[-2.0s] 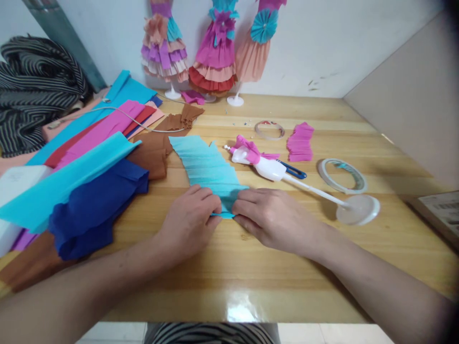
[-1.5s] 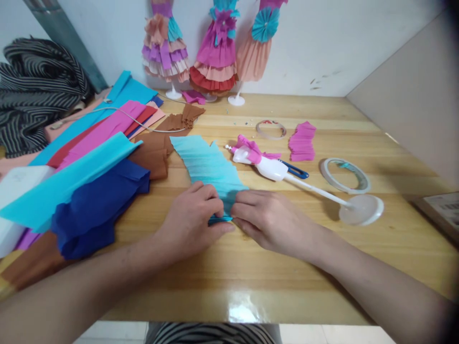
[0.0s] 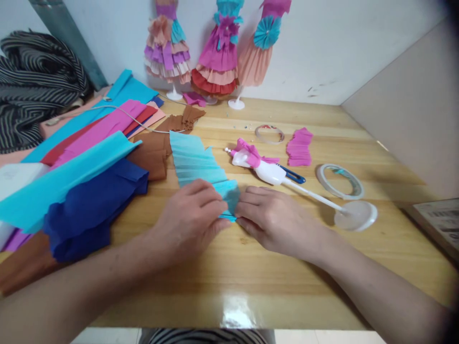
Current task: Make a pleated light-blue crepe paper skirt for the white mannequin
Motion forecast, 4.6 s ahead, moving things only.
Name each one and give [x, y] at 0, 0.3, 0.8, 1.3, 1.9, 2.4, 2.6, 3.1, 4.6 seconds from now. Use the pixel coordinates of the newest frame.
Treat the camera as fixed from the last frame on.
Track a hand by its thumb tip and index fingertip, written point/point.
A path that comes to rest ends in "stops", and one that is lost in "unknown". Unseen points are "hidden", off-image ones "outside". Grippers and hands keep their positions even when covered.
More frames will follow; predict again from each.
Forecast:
left hand: [229, 217]/[225, 213] [225, 223]/[217, 223] [224, 224]/[214, 225] [215, 215]/[209, 226] [208, 213]/[204, 220] [208, 214]/[205, 217] stops
right hand: [237, 213]/[239, 222] [236, 216]/[238, 223] [236, 218]/[236, 223] [235, 217]/[237, 225] [235, 216]/[233, 217] [235, 214]/[234, 218] [233, 212]/[233, 219] [233, 210]/[236, 221] [234, 213]/[228, 214]

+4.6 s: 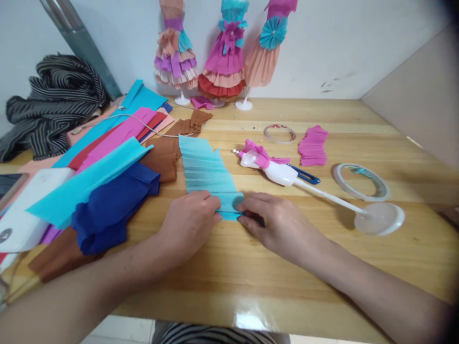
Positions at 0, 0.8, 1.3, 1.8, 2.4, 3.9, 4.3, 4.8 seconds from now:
left hand: [214, 212]/[214, 215] [214, 213]/[213, 220] [214, 212]/[213, 219] [215, 214]/[214, 218] [214, 214]/[212, 217] [184, 194]/[194, 196] [193, 197]/[195, 209] [233, 221]/[227, 215]
right hand: [243, 214]/[237, 215] [246, 213]/[239, 212] [245, 214]/[243, 220] [243, 216]/[239, 220] [243, 215]/[244, 223] stops

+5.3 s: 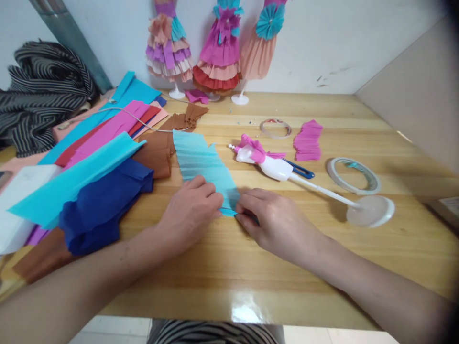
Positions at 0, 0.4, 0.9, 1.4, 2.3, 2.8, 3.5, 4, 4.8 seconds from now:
left hand: [219, 209]/[212, 211] [219, 209]/[212, 212] [211, 211]/[205, 214] [182, 179]/[191, 184] [218, 212]/[210, 217] [212, 209]/[210, 211] [213, 212]/[209, 218] [211, 216]/[207, 221] [217, 206]/[213, 215]
right hand: [243, 211]/[241, 218] [230, 226]/[236, 219] [236, 210]/[238, 219] [235, 211]/[239, 222] [237, 211]/[229, 209] [237, 212]/[230, 207] [236, 211]/[230, 212] [240, 218]/[232, 213] [240, 208]/[237, 215]

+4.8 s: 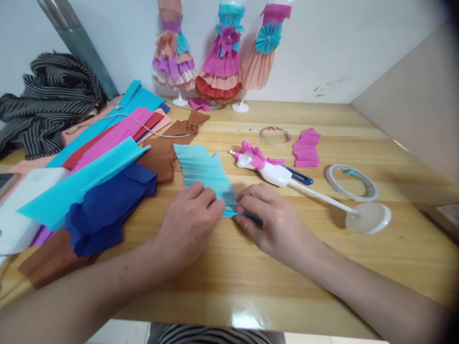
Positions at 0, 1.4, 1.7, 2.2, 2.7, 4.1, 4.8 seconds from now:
light-blue pleated crepe paper strip: [208, 177] [224, 198] [225, 198] [226, 183] [222, 186] [216, 182] [218, 184]
left hand: [219, 210]/[214, 219] [213, 192]/[210, 161] [211, 194]/[215, 164] [193, 190]/[217, 198] [202, 194]/[216, 202] [223, 218]/[219, 215] [217, 211]/[210, 216]
right hand: [241, 212]/[238, 219] [246, 221]/[234, 215] [245, 221]/[237, 216] [248, 201]/[244, 205] [242, 209]/[235, 214] [239, 209]/[238, 216] [238, 215]/[236, 223]

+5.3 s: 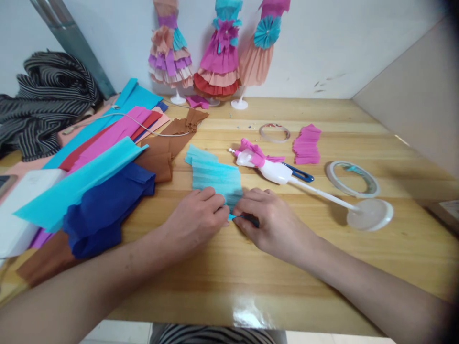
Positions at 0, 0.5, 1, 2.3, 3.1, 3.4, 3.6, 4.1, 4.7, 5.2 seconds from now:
left hand: [226, 217]/[219, 219] [222, 212]/[216, 219] [176, 186]/[178, 196] [234, 218]/[219, 219] [226, 212]/[221, 219] [218, 211]/[213, 216] [214, 211]/[208, 219] [212, 212]/[213, 215] [213, 212]/[214, 212] [216, 208]/[215, 214]

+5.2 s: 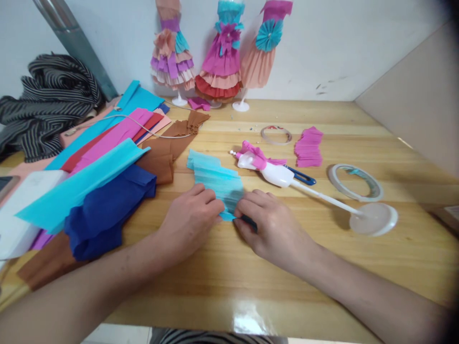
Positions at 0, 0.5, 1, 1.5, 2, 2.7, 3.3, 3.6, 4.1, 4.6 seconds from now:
left hand: [217, 211]/[216, 217] [226, 216]/[218, 219] [224, 212]/[222, 219] [221, 213]/[214, 219] [213, 209]/[214, 211] [215, 206]/[211, 214] [194, 198]/[192, 201] [202, 186]/[211, 188] [204, 203]/[213, 203] [206, 203]/[209, 207]

